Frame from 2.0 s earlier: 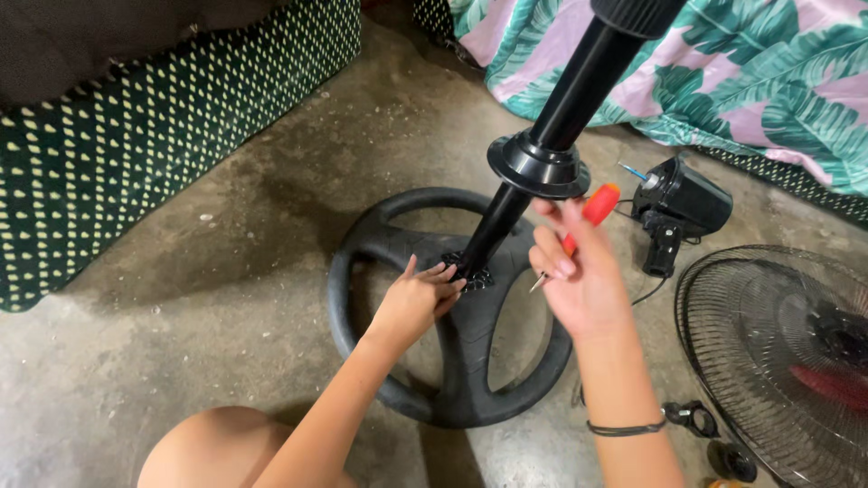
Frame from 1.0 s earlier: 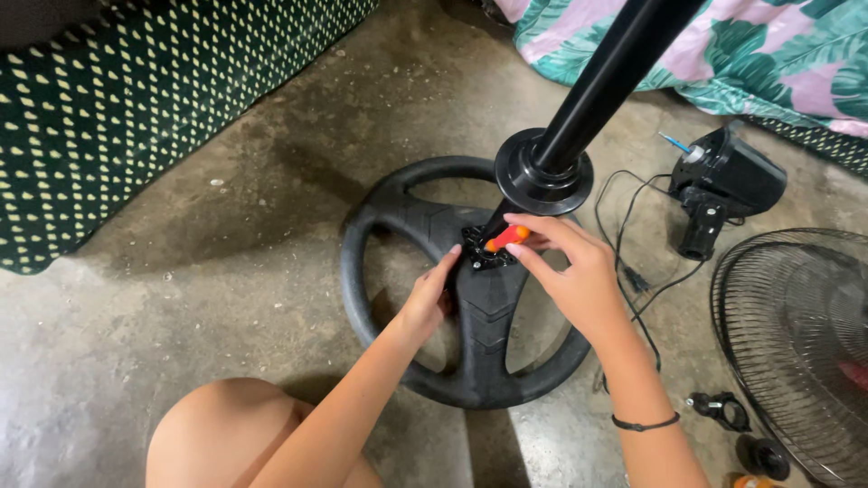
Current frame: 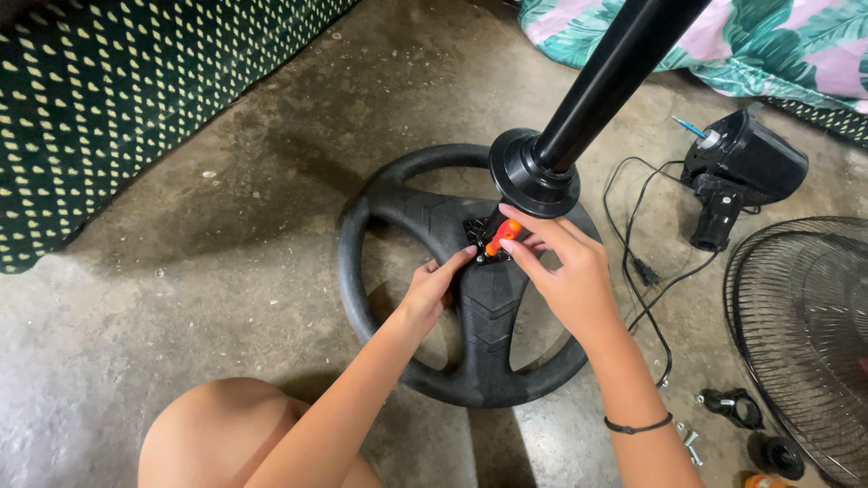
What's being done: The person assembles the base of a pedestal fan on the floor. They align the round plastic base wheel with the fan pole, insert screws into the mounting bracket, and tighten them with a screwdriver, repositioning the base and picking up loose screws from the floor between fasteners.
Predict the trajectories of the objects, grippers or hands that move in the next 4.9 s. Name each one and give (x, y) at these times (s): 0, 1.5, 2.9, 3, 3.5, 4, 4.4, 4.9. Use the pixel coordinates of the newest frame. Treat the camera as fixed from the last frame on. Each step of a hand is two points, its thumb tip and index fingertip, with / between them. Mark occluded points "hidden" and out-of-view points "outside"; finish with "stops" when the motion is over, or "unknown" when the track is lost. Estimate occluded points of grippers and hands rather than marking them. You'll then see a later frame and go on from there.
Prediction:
red and orange screwdriver: (502, 239) (523, 246) (518, 244) (517, 242) (529, 244) (521, 244) stops
black plastic pole collar: (534, 175) (551, 187) (546, 203) stops
left hand: (470, 250)/(473, 258) (483, 254)/(482, 263) stops
right hand: (508, 247)/(507, 204) (534, 233)/(536, 218) (534, 246)/(535, 223) (539, 248)/(536, 225) (553, 245)/(552, 220) (546, 249)/(546, 223) (532, 246)/(539, 224) (539, 252)/(541, 223)

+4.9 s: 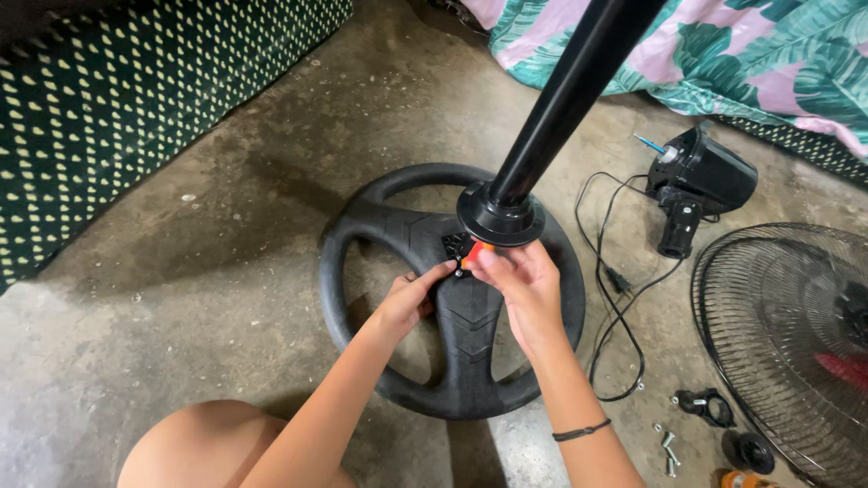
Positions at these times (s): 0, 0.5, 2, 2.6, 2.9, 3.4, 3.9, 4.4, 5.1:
right hand: (490, 260)/(491, 234) (495, 257)/(492, 237) (485, 251)/(483, 233) (484, 253)/(481, 236) (480, 249)/(477, 236) (479, 252)/(489, 235) (472, 252)/(480, 235) (484, 254)/(481, 239) (476, 259)/(483, 244)

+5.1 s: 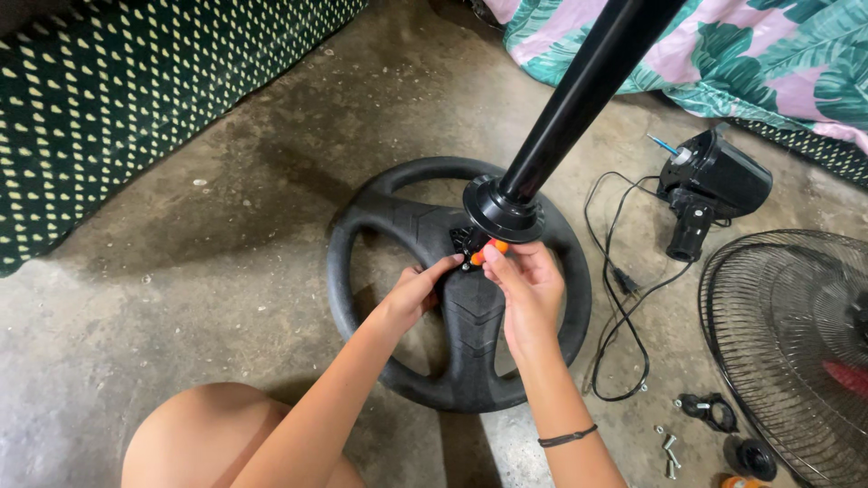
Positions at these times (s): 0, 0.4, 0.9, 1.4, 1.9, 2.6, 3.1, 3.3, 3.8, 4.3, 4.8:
right hand: (491, 250)/(497, 236) (487, 247)/(493, 231) (496, 248)/(497, 231) (496, 246)/(503, 227) (490, 248)/(499, 226) (506, 250)/(506, 229) (507, 248)/(511, 228) (496, 245)/(508, 226) (493, 242)/(505, 222) (496, 242)/(507, 225) (505, 242)/(516, 226)

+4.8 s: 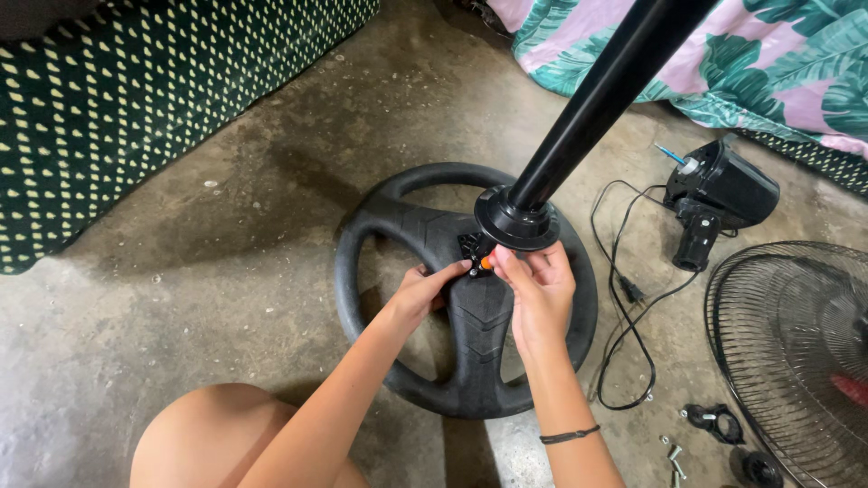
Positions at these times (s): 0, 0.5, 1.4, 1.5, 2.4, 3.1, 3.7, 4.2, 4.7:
red and orange screwdriver: (487, 262) (486, 259) (482, 263) (483, 264) (485, 244) (487, 265) (510, 292) (588, 337) (815, 426)
black plastic pole collar: (515, 220) (514, 218) (513, 222) (516, 222) (513, 217) (513, 219) (507, 221) (468, 254) (468, 254)
left hand: (465, 263)/(453, 267) (464, 263)/(455, 266) (461, 269)/(454, 270) (462, 270)/(456, 269) (459, 264)/(454, 265) (451, 268)/(443, 274) (463, 273)/(458, 274) (446, 247)/(444, 239) (505, 287)/(508, 266)
right hand: (506, 252)/(518, 236) (499, 249)/(516, 228) (492, 252)/(502, 238) (491, 249)/(505, 238) (487, 248)/(492, 228) (473, 254)/(493, 235) (496, 267)/(495, 249) (599, 329)/(597, 300) (844, 465)/(823, 416)

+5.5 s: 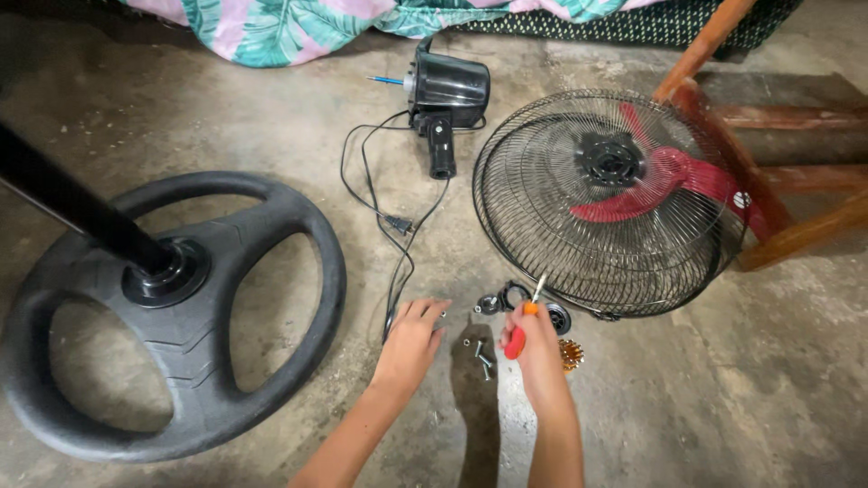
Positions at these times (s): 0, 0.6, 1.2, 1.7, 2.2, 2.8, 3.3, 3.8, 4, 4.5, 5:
red and orange screwdriver: (525, 323) (502, 342) (499, 342) (391, 335) (210, 295) (178, 281) (21, 269) (36, 282) (37, 256) (58, 251) (27, 268)
round black fan base with pole: (174, 312) (174, 312) (174, 312) (174, 312) (174, 312) (174, 312) (174, 312) (174, 312) (154, 324) (127, 338) (117, 348)
black plastic pole collar: (165, 274) (165, 274) (165, 274) (165, 274) (165, 274) (139, 260) (13, 208) (41, 211) (35, 201) (48, 191) outside
silver screw: (486, 359) (486, 359) (422, 334) (357, 307) (156, 277) (118, 257) outside outside outside outside outside
left hand: (441, 331)/(450, 301) (427, 349)/(442, 321) (430, 364)/(447, 341) (155, 315)/(169, 299) (30, 309)/(55, 296) outside/(26, 291) outside (10, 324)/(43, 326) (62, 317)/(79, 328) (23, 294)/(48, 298) (50, 331)/(76, 340)
right hand: (519, 314)/(517, 316) (480, 342)/(484, 333) (480, 345)/(486, 337) (369, 302)/(354, 307) (180, 269)/(173, 282) (148, 249)/(151, 255) outside (3, 308)/(24, 296) outside/(11, 280) (13, 268)/(43, 254) outside

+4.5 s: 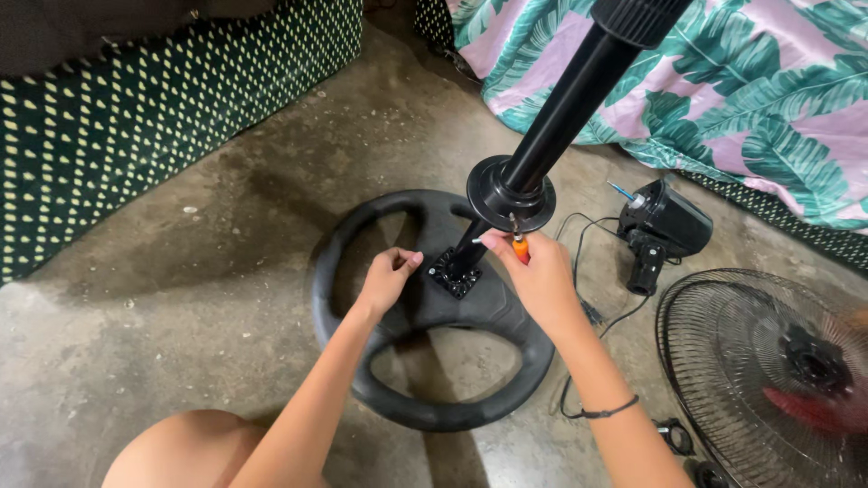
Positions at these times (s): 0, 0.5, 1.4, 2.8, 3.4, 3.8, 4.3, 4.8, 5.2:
red and orange screwdriver: (521, 245) (547, 260) (539, 266) (560, 324) (593, 337) (601, 336) (579, 340) (568, 347) (571, 348)
round black fan base with pole: (438, 306) (443, 314) (456, 302) (443, 280) stops
black plastic pole collar: (510, 195) (523, 212) (523, 223) (490, 281) stops
silver screw: (477, 240) (503, 253) (496, 258) (517, 288) (541, 291) (556, 292) (568, 297) stops
small silver washer: hidden hidden hidden (481, 254) (535, 289) (554, 292) (567, 295) stops
left hand: (427, 246)/(424, 254) (418, 278)/(424, 293) (405, 276)/(408, 282) (470, 259)/(479, 245) (524, 287)/(526, 280) (527, 280)/(529, 276) (553, 299)/(562, 279) (557, 303)/(562, 283) (562, 300)/(567, 280)
right hand: (490, 242)/(498, 239) (515, 255)/(518, 237) (509, 256)/(504, 247) (526, 295)/(525, 278) (540, 304)/(548, 282) (562, 299)/(559, 285) (585, 304)/(552, 300) (586, 302)/(545, 300) (589, 300)/(544, 298)

